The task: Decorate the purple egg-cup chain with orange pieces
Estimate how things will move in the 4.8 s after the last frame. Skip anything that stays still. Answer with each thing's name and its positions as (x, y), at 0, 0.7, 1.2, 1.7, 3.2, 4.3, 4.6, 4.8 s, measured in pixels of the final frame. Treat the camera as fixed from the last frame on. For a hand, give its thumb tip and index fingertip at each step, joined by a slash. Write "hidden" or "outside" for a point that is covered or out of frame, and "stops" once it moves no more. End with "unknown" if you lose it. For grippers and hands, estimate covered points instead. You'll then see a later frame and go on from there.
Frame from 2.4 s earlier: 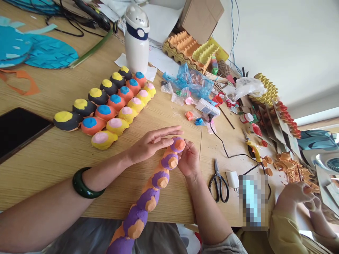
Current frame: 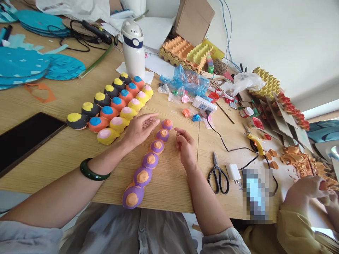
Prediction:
purple egg-cup chain: (153, 154) (153, 154) (156, 155) (154, 157) hidden (161, 151) stops
small orange clay piece: hidden hidden hidden hidden hidden (180, 133) (176, 134) (173, 133)
left hand: (160, 120)/(159, 115) (159, 124)/(161, 118) (167, 124)/(168, 118) (165, 121)/(169, 121) unknown
right hand: (177, 137)/(174, 130) (176, 131)/(174, 132) (172, 134)/(170, 133) (171, 133)/(169, 136) (168, 136)/(165, 137) (183, 128)/(178, 129) (180, 129)/(173, 139) (175, 130)/(170, 140)

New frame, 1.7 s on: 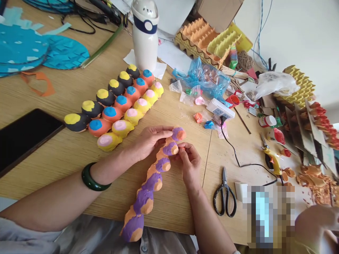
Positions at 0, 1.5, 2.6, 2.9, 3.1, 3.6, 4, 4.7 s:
purple egg-cup chain: (157, 173) hidden (165, 167) stops
small orange clay piece: hidden hidden (190, 148) (186, 151) (182, 150) stops
right hand: (180, 147)/(177, 148) (176, 151)/(172, 151) (195, 144)/(189, 143) (192, 147)/(181, 155) (186, 149)/(178, 156) (185, 149)/(177, 159) (185, 149)/(177, 161) (186, 149)/(178, 158)

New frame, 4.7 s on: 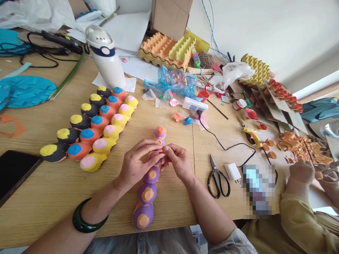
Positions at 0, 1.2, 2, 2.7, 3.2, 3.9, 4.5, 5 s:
purple egg-cup chain: (153, 169) (153, 169) (153, 169) (153, 169) (153, 169) (153, 169) (152, 169) (146, 173)
small orange clay piece: (162, 150) (157, 142) (161, 146) (161, 149) (161, 148) (165, 144) (159, 144) (158, 147)
left hand: (160, 152)/(163, 149) (156, 147)/(159, 141) (160, 150)/(166, 144) (158, 150)/(164, 147) (157, 150)/(162, 148) (149, 140)/(152, 134) (156, 144)/(154, 133) (156, 145)/(156, 134)
right hand: (163, 146)/(161, 156) (170, 144)/(169, 141) (162, 147)/(161, 154) (161, 148)/(161, 157) (162, 146)/(161, 157) (167, 142)/(163, 144) (160, 144)/(157, 141) (161, 149)/(154, 142)

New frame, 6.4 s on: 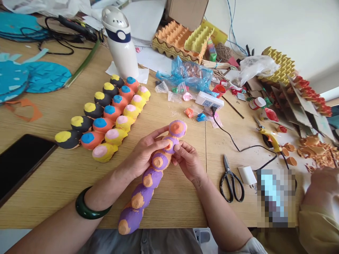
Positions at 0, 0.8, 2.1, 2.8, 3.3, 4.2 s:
purple egg-cup chain: (156, 169) (156, 172) (156, 171) (154, 169) (151, 172) (153, 176)
small orange clay piece: (168, 145) (171, 146) (169, 146) (171, 146) (166, 150) (174, 150)
left hand: (172, 139)/(175, 126) (173, 146)/(175, 125) (174, 145)/(177, 125) (172, 148)/(176, 124) (168, 145)/(176, 128) (172, 150)/(178, 125)

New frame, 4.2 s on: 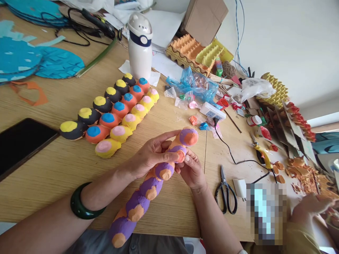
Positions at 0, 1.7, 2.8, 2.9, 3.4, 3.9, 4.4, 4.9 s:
small orange clay piece: (180, 156) (170, 153) (180, 153) (180, 154) (175, 150) stops
left hand: (181, 156)/(187, 132) (172, 146)/(184, 137) (179, 158)/(187, 133) (181, 163)/(187, 133) (181, 153)/(186, 133) (180, 154)/(185, 134) (180, 155)/(185, 135) (180, 150)/(185, 133)
right hand: (185, 156)/(180, 158) (176, 155)/(176, 159) (185, 154)/(182, 156) (186, 156)/(183, 157) (182, 152)/(181, 158) stops

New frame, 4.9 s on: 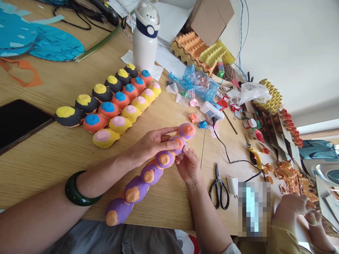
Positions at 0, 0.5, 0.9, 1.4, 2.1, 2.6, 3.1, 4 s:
purple egg-cup chain: (158, 167) (158, 169) (155, 166) (153, 169) (155, 169) (155, 167) (155, 169) (155, 174)
small orange clay piece: (178, 143) (181, 144) (175, 143) (178, 148) (179, 149) (177, 149) (176, 148) (181, 154)
left hand: (181, 144)/(187, 128) (181, 147)/(186, 128) (181, 143)/(188, 130) (183, 151)/(187, 129) (184, 153)/(188, 129) unknown
right hand: (184, 145)/(181, 150) (185, 145)/(182, 151) (181, 146)/(178, 151) (183, 150)/(178, 151) (184, 150)/(179, 152) (183, 151)/(180, 153) (182, 151)/(178, 152) (186, 156)/(180, 156)

